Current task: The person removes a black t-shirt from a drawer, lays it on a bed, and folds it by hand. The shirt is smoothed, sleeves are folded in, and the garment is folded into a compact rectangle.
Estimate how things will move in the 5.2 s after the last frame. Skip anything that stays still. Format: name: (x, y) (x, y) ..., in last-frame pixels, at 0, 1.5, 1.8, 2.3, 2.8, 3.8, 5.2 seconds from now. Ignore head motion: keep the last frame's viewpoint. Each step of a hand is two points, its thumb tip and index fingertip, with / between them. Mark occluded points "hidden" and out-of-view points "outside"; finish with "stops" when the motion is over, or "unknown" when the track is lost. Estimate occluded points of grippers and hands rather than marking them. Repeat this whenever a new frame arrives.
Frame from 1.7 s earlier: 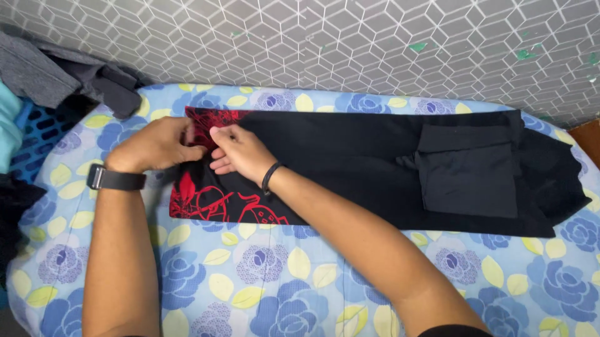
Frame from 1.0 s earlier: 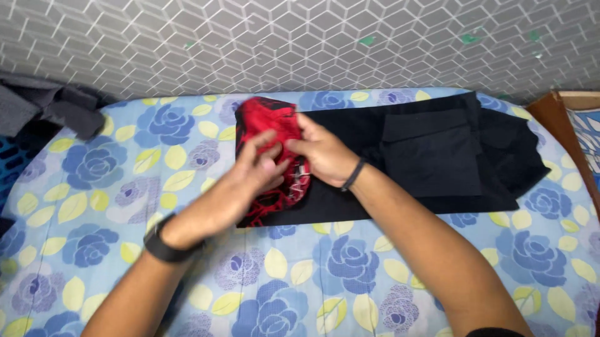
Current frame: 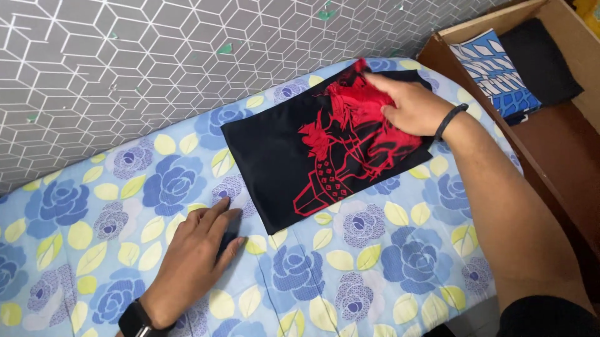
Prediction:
black t-shirt with red print: (333, 148) (329, 148) (332, 145) (326, 142) (329, 143) (287, 188) (278, 182)
left hand: (242, 242)/(238, 212) (233, 155)/(217, 167) (225, 132)/(225, 128) (220, 131)/(215, 126) (261, 188)/(252, 208) (170, 178)/(159, 178) (284, 247)/(263, 186)
right hand: (383, 108)/(363, 71) (379, 75)/(390, 76) (372, 67)/(377, 63) (347, 91)/(353, 86) (424, 99)/(443, 97) (346, 110)/(349, 104) (295, 227)/(285, 169)

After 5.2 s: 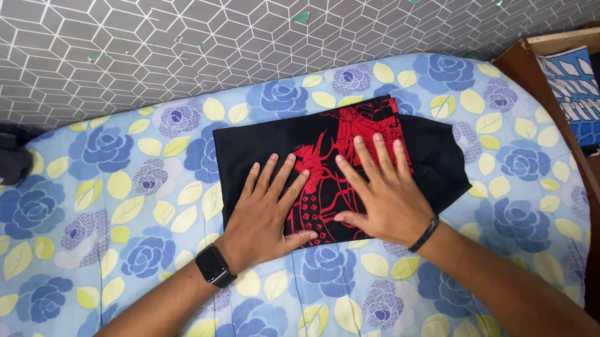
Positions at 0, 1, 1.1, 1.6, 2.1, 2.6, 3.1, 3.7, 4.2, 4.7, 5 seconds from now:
left hand: (318, 239)/(308, 172) (268, 237)/(228, 210) (256, 222)/(215, 209) (225, 123)/(212, 132) (220, 116)/(207, 114) (337, 206)/(333, 159) (332, 214)/(335, 188) (317, 251)/(335, 212) (315, 255)/(333, 212) (215, 126)/(205, 136) (226, 127)/(223, 123)
right hand: (333, 220)/(335, 159) (375, 217)/(381, 164) (376, 197)/(386, 151) (374, 104)/(378, 99) (376, 98)/(381, 97) (366, 104)/(369, 93) (340, 202)/(344, 149) (337, 241)/(332, 184) (366, 238)/(363, 181) (314, 241)/(313, 227) (232, 262)/(242, 257)

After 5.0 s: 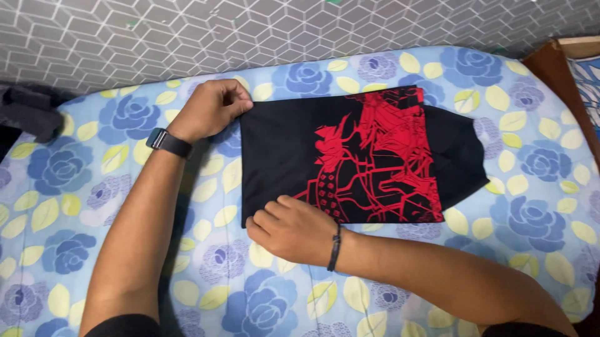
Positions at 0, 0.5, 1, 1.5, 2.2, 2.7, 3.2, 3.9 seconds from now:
black t-shirt with red print: (356, 157) (353, 159) (355, 162) (354, 160) (401, 160) (406, 155) (406, 156) (398, 159)
left hand: (250, 107)/(248, 102) (253, 100)/(239, 103) (253, 155)/(238, 174) (270, 171)/(254, 129) (371, 165)/(368, 105) (420, 168)/(424, 95) (415, 175)/(434, 136) (355, 99)/(347, 101)
right hand: (250, 234)/(260, 230) (245, 241)/(254, 236) (404, 100)/(342, 121) (406, 96)/(347, 118) (411, 91)/(364, 119) (409, 92)/(370, 107) (422, 146)/(431, 106) (432, 198)/(438, 173)

